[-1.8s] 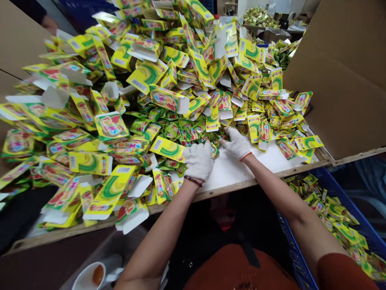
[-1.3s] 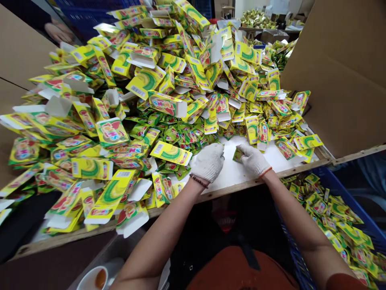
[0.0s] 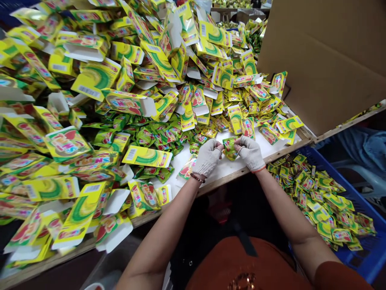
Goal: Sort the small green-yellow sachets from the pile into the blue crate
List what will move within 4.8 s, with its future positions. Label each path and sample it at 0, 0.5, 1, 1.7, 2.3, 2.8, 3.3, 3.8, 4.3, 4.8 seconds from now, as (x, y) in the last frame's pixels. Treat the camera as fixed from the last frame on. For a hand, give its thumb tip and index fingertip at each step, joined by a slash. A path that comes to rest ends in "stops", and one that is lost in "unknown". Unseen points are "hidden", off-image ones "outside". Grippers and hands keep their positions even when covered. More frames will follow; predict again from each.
yellow fruit-print carton: (188, 168) (188, 168) (188, 168) (198, 168) (212, 161) (213, 161) (210, 160) (212, 161) (211, 162) (208, 161)
bunch of green-yellow sachets: (230, 147) (234, 147) (226, 150) (235, 150) (231, 155) (224, 144) (219, 152) hidden hidden hidden
left hand: (222, 146)/(221, 150) (227, 150)/(226, 151) (231, 148)/(220, 145) (192, 161)/(196, 146) (214, 167)/(210, 158) (214, 166)/(210, 158) (213, 166)/(208, 160) (212, 166)/(209, 159) (211, 166)/(208, 157) (211, 165)/(206, 156)
right hand: (233, 146)/(235, 146) (241, 141)/(241, 138) (229, 150)/(232, 142) (237, 140)/(237, 143) (228, 144)/(233, 149) (221, 135)/(225, 141) (216, 149)/(222, 151) (214, 151)/(218, 155) (218, 158)/(217, 156) (218, 160)/(215, 160)

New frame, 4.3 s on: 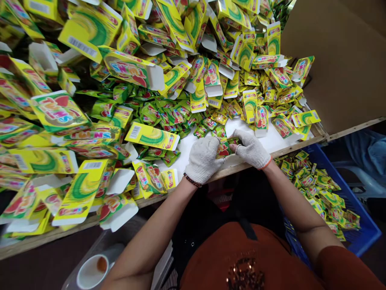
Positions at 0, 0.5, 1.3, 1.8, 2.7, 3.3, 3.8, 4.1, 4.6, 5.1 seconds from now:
yellow fruit-print carton: (224, 149) (221, 148) (225, 152) (222, 155) (223, 156) (223, 158) (230, 152) hidden hidden hidden
left hand: (221, 154)/(218, 143) (221, 152)/(216, 142) (225, 149)/(216, 139) (217, 146)/(213, 142) (216, 144)/(216, 144) (218, 153)/(218, 147) (208, 159)/(208, 145) (206, 150)/(208, 144) (215, 132)/(212, 129) (222, 124)/(220, 122)
right hand: (230, 146)/(229, 143) (231, 148)/(227, 148) (234, 141)/(236, 135) unknown

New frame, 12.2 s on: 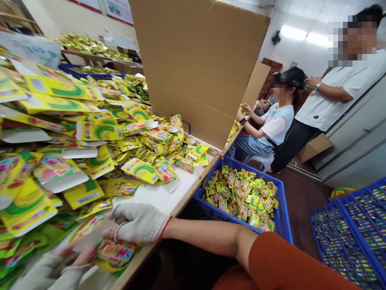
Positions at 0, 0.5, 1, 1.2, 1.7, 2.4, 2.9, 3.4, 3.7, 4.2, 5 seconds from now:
yellow fruit-print carton: (113, 251) (116, 253) (119, 250) (115, 256) (212, 185) hidden hidden hidden hidden hidden hidden
bunch of green-yellow sachets: hidden hidden hidden hidden hidden (89, 224) (105, 232) (109, 227) (96, 228) (112, 211) (110, 221)
yellow fruit-print carton: hidden hidden outside outside outside outside outside outside outside (90, 237) (93, 244)
right hand: (99, 257)/(106, 233) (95, 241)/(102, 238) (98, 240)/(109, 238) (110, 246)/(109, 246) (165, 181)/(139, 203) (108, 202)/(98, 207) (105, 223)/(109, 223) (103, 229)/(103, 223) (88, 230)/(88, 220) (94, 214)/(108, 204) (111, 223)/(111, 222)

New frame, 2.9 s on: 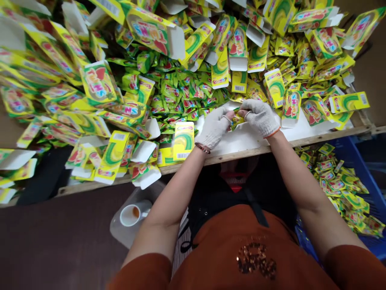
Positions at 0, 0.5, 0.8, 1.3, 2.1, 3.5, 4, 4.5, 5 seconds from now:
bunch of green-yellow sachets: (236, 118) (238, 117) (239, 111) (247, 106) (243, 113) hidden hidden hidden hidden
yellow fruit-print carton: (183, 140) (189, 134) (192, 130) (231, 114) (231, 120) (232, 136) (229, 138) (230, 140) (361, 135)
left hand: (230, 112)/(230, 120) (209, 129)/(202, 122) (203, 136)/(199, 127) (232, 128)/(223, 104) (226, 131)/(229, 115) (229, 128)/(227, 128) (227, 127)/(225, 128) (225, 132)/(226, 130) (216, 118)/(216, 116)
right hand: (239, 112)/(239, 114) (236, 115)/(237, 111) (238, 108)/(237, 101) (243, 99)/(247, 99) (243, 115)/(243, 114) (235, 127)/(234, 125) (231, 123)/(233, 125) (233, 126)/(231, 127) (290, 106)/(266, 114)

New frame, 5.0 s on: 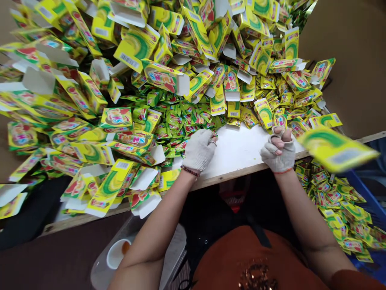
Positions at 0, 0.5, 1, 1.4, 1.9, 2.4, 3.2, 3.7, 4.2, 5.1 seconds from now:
bunch of green-yellow sachets: hidden (221, 140) (228, 141) (230, 145) (228, 145) (228, 140) (232, 139) (243, 134) (246, 132) (239, 139)
yellow fruit-print carton: hidden hidden hidden hidden hidden hidden hidden (214, 135) (223, 139) (229, 144)
left hand: (216, 140)/(215, 138) (222, 144)/(219, 136) (226, 138)/(225, 139) (227, 142)/(227, 137) (227, 139)/(225, 137) (226, 135)/(220, 133) (169, 113)/(146, 102) (210, 136)/(214, 135) (230, 135)/(228, 140) (231, 149)/(225, 140)
right hand: (278, 128)/(260, 135) (237, 125)/(233, 123) (232, 137)/(233, 140) (235, 140)/(234, 145) (236, 140)/(231, 142) (234, 137)/(233, 139) (229, 135)/(229, 139) (244, 131)/(234, 127) (244, 130)/(239, 129) (236, 134)/(236, 136)

